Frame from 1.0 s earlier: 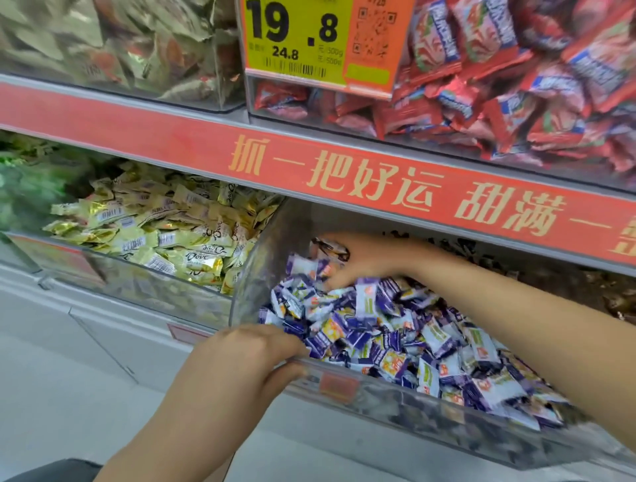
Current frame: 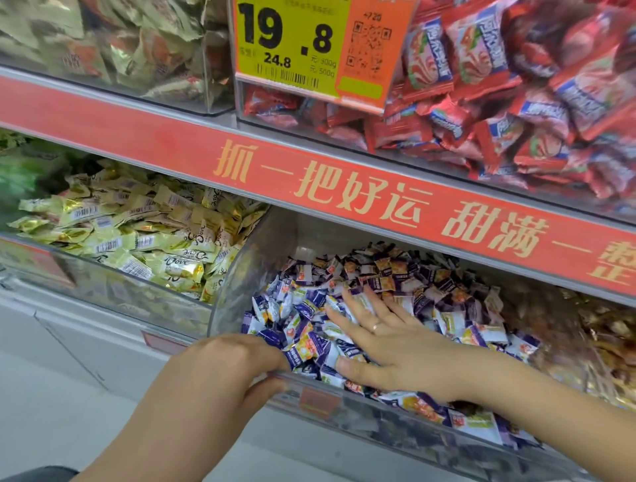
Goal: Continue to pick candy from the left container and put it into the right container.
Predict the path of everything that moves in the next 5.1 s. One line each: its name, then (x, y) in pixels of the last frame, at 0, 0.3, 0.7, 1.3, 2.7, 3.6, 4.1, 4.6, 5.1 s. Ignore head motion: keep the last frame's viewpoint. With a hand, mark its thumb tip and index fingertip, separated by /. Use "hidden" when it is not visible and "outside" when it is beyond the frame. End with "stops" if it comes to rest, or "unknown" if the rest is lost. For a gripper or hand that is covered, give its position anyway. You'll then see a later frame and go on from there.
clear bin of purple and white candies: (407, 348) (402, 347) (398, 348) (397, 350) (397, 350) (391, 330) (378, 311) (347, 307) (347, 307)
left hand: (287, 403)/(284, 396) (288, 385)/(288, 388) (289, 382)/(287, 374) (338, 365)/(356, 356) (387, 344)/(382, 269) (338, 375)/(326, 370) (319, 355)/(321, 344) outside/(611, 378) (601, 370)/(551, 317)
right hand: (339, 370)/(322, 304) (337, 382)/(289, 361) (316, 280)/(294, 265) (390, 314)/(360, 294) (394, 326)/(394, 279) (489, 425)/(520, 451) (466, 403)/(470, 410) (631, 411)/(625, 370) (575, 336)/(586, 310)

